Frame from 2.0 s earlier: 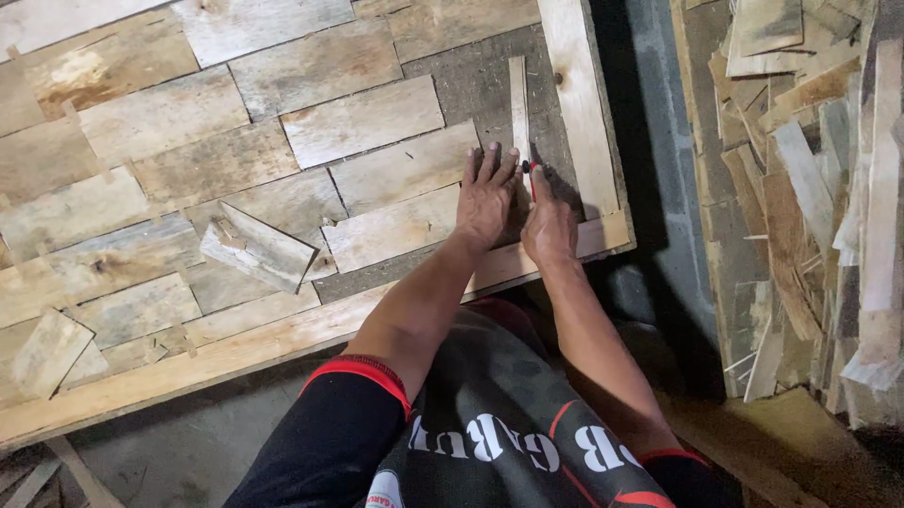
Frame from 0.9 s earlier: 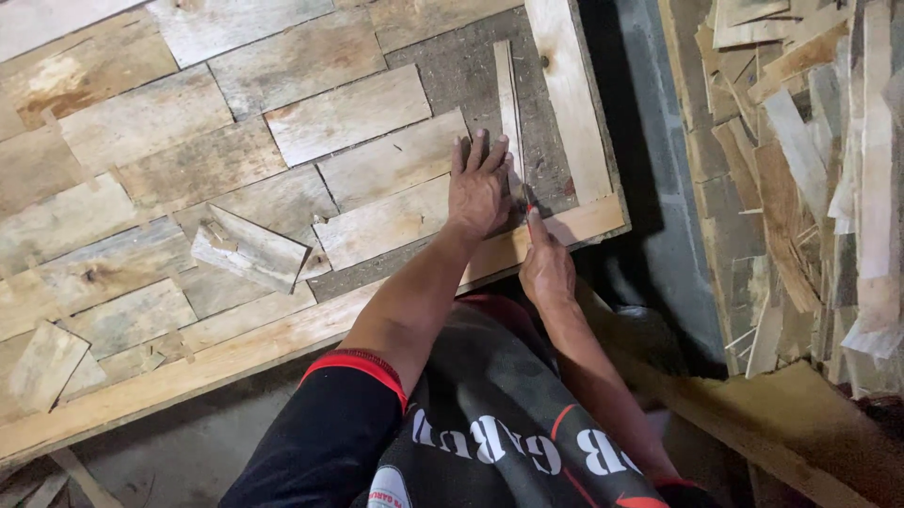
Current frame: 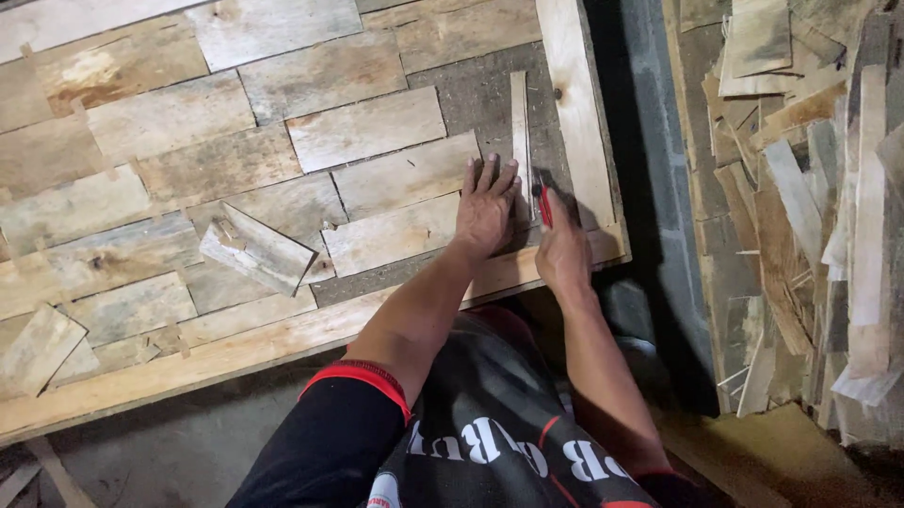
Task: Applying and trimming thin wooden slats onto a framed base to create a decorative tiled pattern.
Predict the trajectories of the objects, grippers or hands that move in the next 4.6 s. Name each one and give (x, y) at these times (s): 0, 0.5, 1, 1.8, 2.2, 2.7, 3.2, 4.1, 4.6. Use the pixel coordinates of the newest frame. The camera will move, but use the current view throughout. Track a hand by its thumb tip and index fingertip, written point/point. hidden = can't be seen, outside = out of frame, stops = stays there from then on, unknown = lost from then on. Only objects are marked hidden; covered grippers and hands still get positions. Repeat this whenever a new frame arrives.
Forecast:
red utility knife: (544, 206) (546, 178) (532, 139) (531, 178) (583, 193) (581, 132) (581, 187) (576, 197) (569, 199)
narrow pale wooden strip: (520, 143) (520, 143) (520, 143) (520, 143) (520, 143) (520, 143) (520, 143) (508, 207) (478, 244)
thin wood sliver: (530, 148) (543, 126) (550, 136) (550, 136) (550, 136) (547, 134) (541, 185) (312, 264) (297, 264)
left hand: (506, 212)/(517, 178) (507, 209)/(518, 181) (508, 209)/(519, 180) (510, 207)/(518, 182) (513, 214)/(519, 182) (509, 214)/(518, 182) (514, 209)/(520, 185) (241, 259)/(255, 266) (321, 228)/(323, 221)
right hand: (548, 232)/(553, 191) (549, 204)/(560, 161) (533, 170)/(540, 128) (538, 208)/(540, 173) (562, 223)/(559, 191) (558, 159)/(571, 156) (547, 219)/(552, 211) (534, 240)/(545, 228) (528, 251)/(538, 230)

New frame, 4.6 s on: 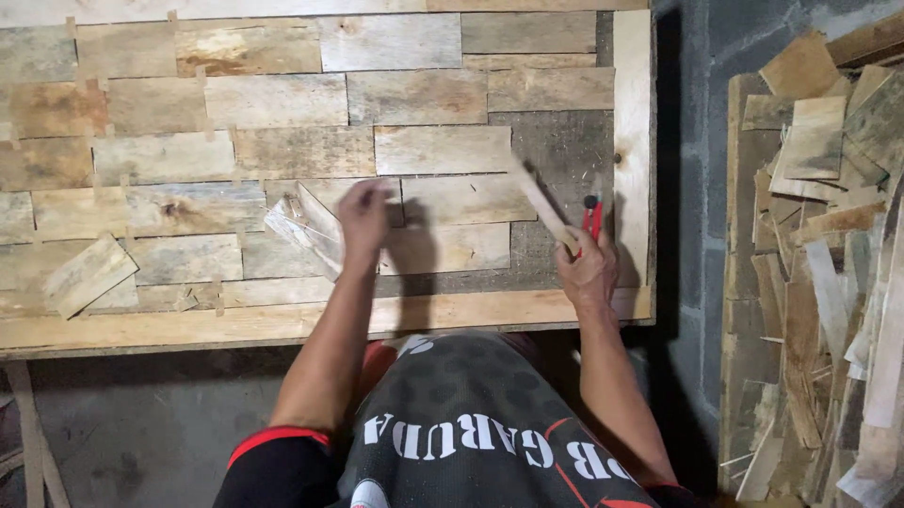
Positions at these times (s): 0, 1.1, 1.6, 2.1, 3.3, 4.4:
red utility knife: (593, 219) (548, 259) (559, 252) stops
narrow pale wooden strip: (544, 207) (503, 181) (566, 156) (587, 112) (578, 102) (571, 102)
left hand: (380, 190)/(381, 185) (429, 182)/(432, 177) (487, 154)/(491, 156) (503, 151)/(506, 127) stops
right hand: (561, 246)/(573, 229) (542, 266)/(566, 238) (602, 167)/(600, 169) (624, 123)/(618, 126) (608, 118)/(604, 123) (626, 126)/(626, 120)

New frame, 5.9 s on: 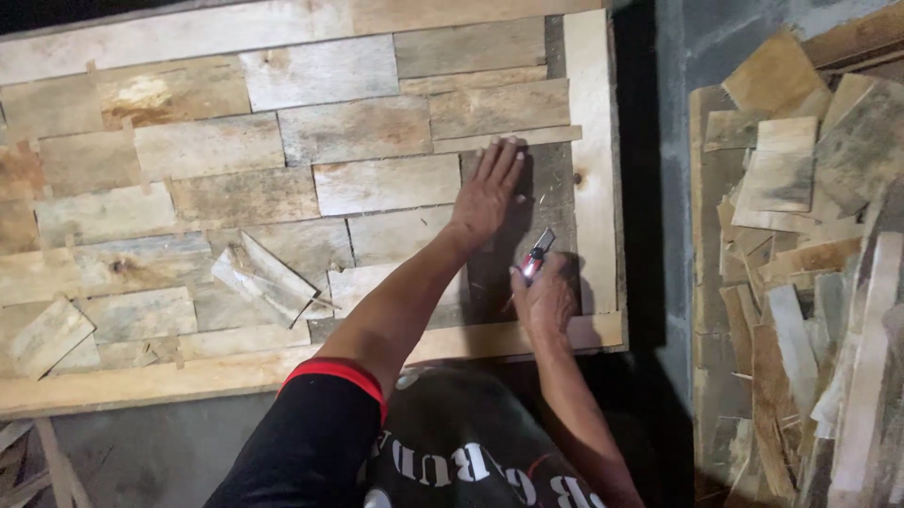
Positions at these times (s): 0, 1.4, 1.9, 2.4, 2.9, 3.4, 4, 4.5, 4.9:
red utility knife: (533, 264) (568, 150) (565, 149) (564, 150) (561, 145) (554, 149) (560, 164) (557, 147) (553, 136)
left hand: (518, 194)/(515, 150) (545, 179)/(547, 128) stops
right hand: (513, 271)/(552, 258) (565, 177)/(575, 145) (563, 176)/(571, 146) (563, 178)/(570, 148) (567, 176)/(565, 149) (566, 183)/(563, 159) (567, 200)/(572, 169) (562, 184)/(572, 154) (564, 175)/(566, 150)

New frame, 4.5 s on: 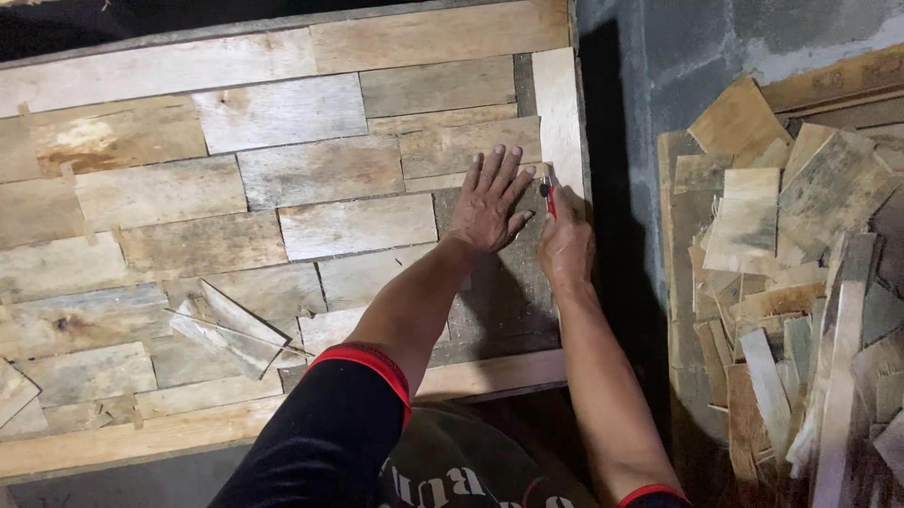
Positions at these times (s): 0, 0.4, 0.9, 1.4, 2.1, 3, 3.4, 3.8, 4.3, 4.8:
red utility knife: (549, 199) (546, 189) (552, 211) (535, 314) (515, 305) stops
small wood chip: hidden hidden hidden hidden (542, 169) (521, 287) (451, 341) stops
right hand: (550, 216)/(559, 186) (551, 207)/(553, 182) (552, 228)/(556, 200) (533, 305)/(540, 302) (534, 174)/(552, 172) (528, 288)/(519, 280) (533, 170)/(526, 124) (520, 161)/(523, 119) stops

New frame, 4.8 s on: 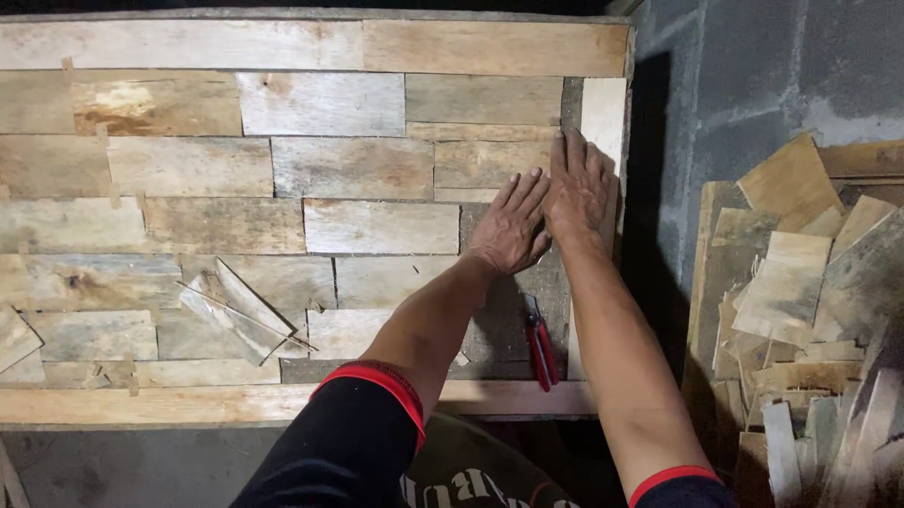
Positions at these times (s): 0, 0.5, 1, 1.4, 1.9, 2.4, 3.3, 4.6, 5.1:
red utility knife: (540, 346) (540, 346) (540, 346) (540, 346) (545, 337) (551, 345) (465, 425) (143, 486) (183, 503)
left hand: (548, 237)/(549, 188) (548, 235)/(552, 187) (549, 236)/(551, 188) (548, 235)/(555, 184) (554, 233)/(558, 181) (545, 236)/(566, 195) (266, 366)/(233, 352) (176, 388)/(177, 380) (209, 421)/(236, 410)
right hand: (553, 177)/(561, 136) (554, 180)/(562, 133) (553, 179)/(563, 132) (579, 207)/(588, 155) (532, 331)/(557, 315) (546, 333)/(558, 323) (505, 354)/(514, 343) (295, 361)/(304, 347) (326, 386)/(336, 372)

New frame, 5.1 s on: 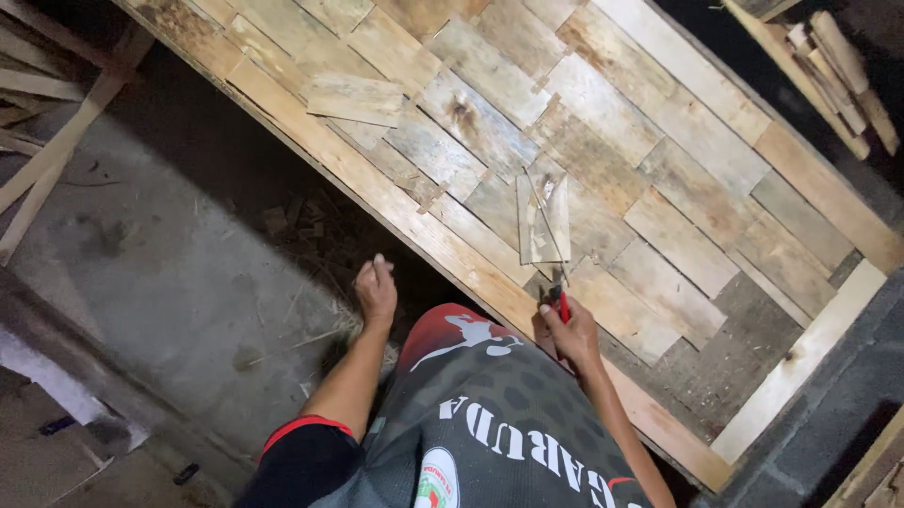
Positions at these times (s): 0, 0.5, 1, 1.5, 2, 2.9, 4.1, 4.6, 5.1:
red utility knife: (561, 302) (571, 338) (577, 352) (574, 348) (531, 298) (417, 183) (346, 90) (326, 64) (304, 39)
left hand: (378, 257)/(389, 267) (411, 335)/(403, 347) (411, 345)/(404, 352) (398, 341)/(397, 342) (356, 278)/(353, 287) (272, 193)/(274, 194) outside outside outside
right hand: (544, 308)/(549, 305) (555, 341)/(558, 343) (558, 355)/(563, 352) (556, 351)/(562, 352) (516, 299)/(523, 302) (414, 199)/(423, 204) (346, 107)/(357, 114) (327, 82)/(340, 91) (308, 64)/(320, 67)

